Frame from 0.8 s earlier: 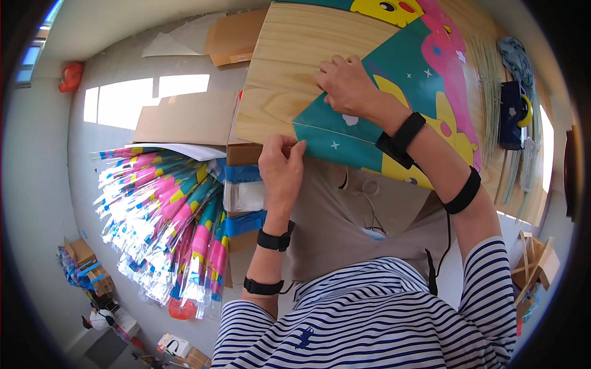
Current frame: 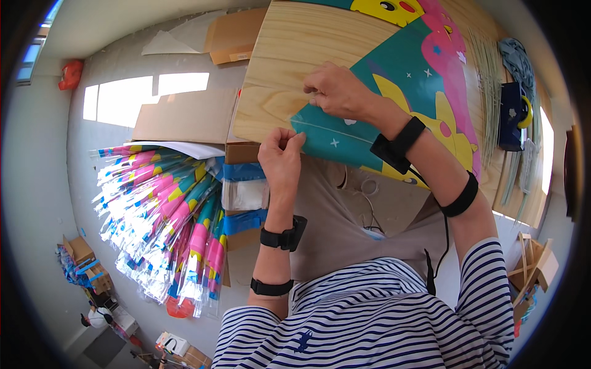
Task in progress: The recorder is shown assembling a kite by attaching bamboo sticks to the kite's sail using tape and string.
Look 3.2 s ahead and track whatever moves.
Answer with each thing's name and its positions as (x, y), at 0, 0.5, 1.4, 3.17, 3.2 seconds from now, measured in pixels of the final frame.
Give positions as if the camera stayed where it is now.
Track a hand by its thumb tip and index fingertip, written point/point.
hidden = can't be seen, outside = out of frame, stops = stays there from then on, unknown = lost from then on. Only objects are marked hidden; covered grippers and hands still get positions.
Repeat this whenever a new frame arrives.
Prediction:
left hand: (302, 134)/(298, 139) (302, 141)/(298, 140) (281, 123)/(279, 120) (340, 157)/(336, 128) (341, 154)/(336, 124)
right hand: (317, 99)/(312, 90) (307, 121)/(304, 110) (313, 126)/(315, 114) (407, 114)/(415, 81) (405, 107)/(412, 74)

